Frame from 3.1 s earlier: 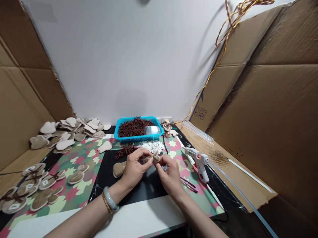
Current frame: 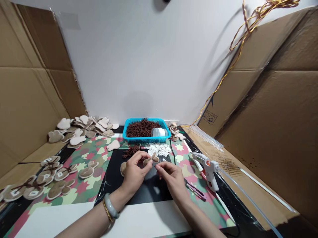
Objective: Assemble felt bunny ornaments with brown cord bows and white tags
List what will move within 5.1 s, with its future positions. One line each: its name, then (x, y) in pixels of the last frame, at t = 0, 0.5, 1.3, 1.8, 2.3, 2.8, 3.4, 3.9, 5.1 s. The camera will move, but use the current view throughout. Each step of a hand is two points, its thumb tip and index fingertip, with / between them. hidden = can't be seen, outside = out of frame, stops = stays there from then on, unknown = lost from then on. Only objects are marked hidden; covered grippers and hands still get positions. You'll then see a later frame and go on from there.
brown felt bunny cutout: (152, 159) (148, 162) (150, 160) (150, 161) (149, 169) (143, 163) (144, 166) (140, 168) (127, 165)
left hand: (152, 160)/(152, 160) (149, 163)/(151, 163) (153, 158)/(149, 155) (153, 160)/(149, 154) (153, 165)/(152, 166) (147, 164)/(142, 163) (141, 163)/(143, 163) (140, 159)/(141, 160) (127, 166)/(125, 158)
right hand: (156, 165)/(156, 170) (155, 160)/(153, 165) (153, 157)/(153, 161) (159, 151)/(154, 156) (150, 157)/(152, 162) (152, 151)/(147, 158) (141, 165)/(143, 160) (140, 166)/(145, 159) (134, 174)/(136, 171)

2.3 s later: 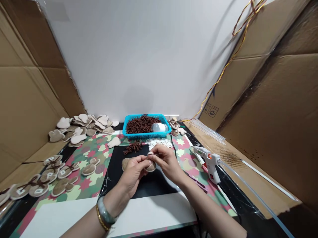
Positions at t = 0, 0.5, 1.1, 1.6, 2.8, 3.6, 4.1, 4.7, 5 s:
brown felt bunny cutout: (150, 165) (144, 159) (144, 162) (141, 164) (128, 161) (97, 167) stops
brown felt bunny cutout: (126, 164) (126, 164) (126, 164) (126, 164) (126, 164) (124, 165) (130, 169) (141, 166) (141, 165)
left hand: (153, 160)/(152, 162) (147, 159)/(143, 159) (141, 159)/(144, 159) (140, 155)/(141, 156) (127, 162)/(125, 154) (109, 181)/(113, 178) (111, 179)/(115, 176) (142, 174)/(145, 172) (141, 170)/(145, 173)
right hand: (150, 153)/(152, 157) (152, 147)/(147, 154) (141, 161)/(143, 156) (141, 162)/(145, 154) (135, 170)/(137, 167) (136, 161)/(133, 165) (139, 170)/(136, 175) (147, 170)/(143, 171) (146, 172)/(143, 173)

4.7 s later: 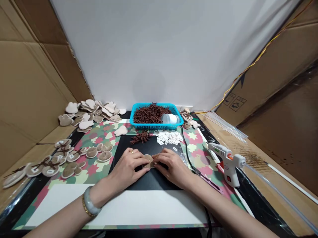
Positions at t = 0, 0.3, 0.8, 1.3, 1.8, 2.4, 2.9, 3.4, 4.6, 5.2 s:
brown felt bunny cutout: (150, 161) (149, 160) (148, 163) (149, 161) (148, 162) (150, 165) (167, 158) (164, 143) (186, 156) (184, 153)
left hand: (149, 167)/(152, 165) (148, 163)/(152, 166) (151, 165)/(149, 168) (150, 164)/(150, 168) (148, 161)/(151, 163) (149, 161)/(152, 163) (156, 155)/(159, 155) (156, 142)/(157, 143) (175, 153)/(179, 156) (173, 150)/(176, 151)
right hand: (155, 164)/(150, 165) (153, 165)/(150, 166) (153, 164)/(152, 166) (156, 161)/(156, 163) (159, 160)/(158, 161) (158, 160)/(158, 159) (171, 134)/(172, 133) (171, 132)/(174, 130) (178, 134)/(177, 140) (180, 158)/(174, 162)

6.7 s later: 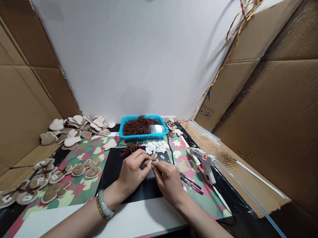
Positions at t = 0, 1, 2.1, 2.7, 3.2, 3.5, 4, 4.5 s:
brown felt bunny cutout: (152, 159) (147, 150) (145, 149) (146, 148) (151, 151) (146, 155) (142, 155) (141, 154)
left hand: (149, 160)/(151, 162) (147, 149)/(148, 150) (145, 150)/(146, 150) (149, 149)/(146, 144) (153, 151)/(150, 145) (147, 154)/(144, 148) (143, 153)/(142, 153) (141, 151)/(138, 153)
right hand: (153, 165)/(153, 175) (151, 152)/(150, 156) (149, 148)/(149, 153) (149, 147)/(148, 151) unknown

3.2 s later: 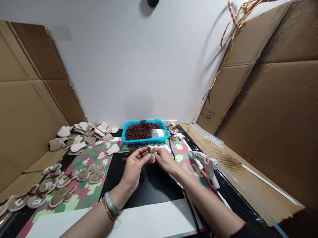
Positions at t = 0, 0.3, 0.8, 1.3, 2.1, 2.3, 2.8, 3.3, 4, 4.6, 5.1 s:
brown felt bunny cutout: (151, 155) (147, 159) (144, 159) (143, 159) (143, 161) (144, 161) (142, 158) (139, 161) (139, 159) (118, 161) (96, 173)
left hand: (153, 155)/(150, 149) (148, 157)/(145, 152) (143, 157)/(143, 157) (142, 155)/(139, 157) (142, 155)/(141, 155) (144, 159)/(143, 158) (140, 154)/(142, 156) (139, 154)/(141, 158) (137, 153)/(139, 157) (122, 153)/(122, 152) (100, 174)/(104, 165)

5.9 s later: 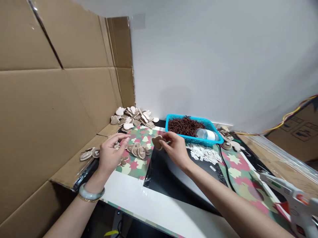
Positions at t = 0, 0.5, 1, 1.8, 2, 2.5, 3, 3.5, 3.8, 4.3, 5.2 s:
brown felt bunny cutout with cream back: (158, 142) (192, 179) stops
left hand: (130, 139)/(132, 140) (193, 187)/(195, 189) (188, 183)/(188, 182) (192, 183)/(193, 183) (192, 184)/(192, 184) (187, 179)/(187, 182) (196, 185)/(190, 181) (195, 185)/(188, 181) (195, 185)/(189, 180) (193, 183)/(187, 180) (192, 176)/(194, 180)
right hand: (161, 140)/(161, 141) (199, 179)/(203, 182) (201, 185)/(194, 182) (198, 183)/(194, 183) (198, 182)/(194, 183) (197, 182)/(195, 183) (198, 183)/(196, 184) (197, 182)/(197, 183) (196, 181)/(196, 183) (198, 180)/(198, 180) (203, 178)/(203, 177)

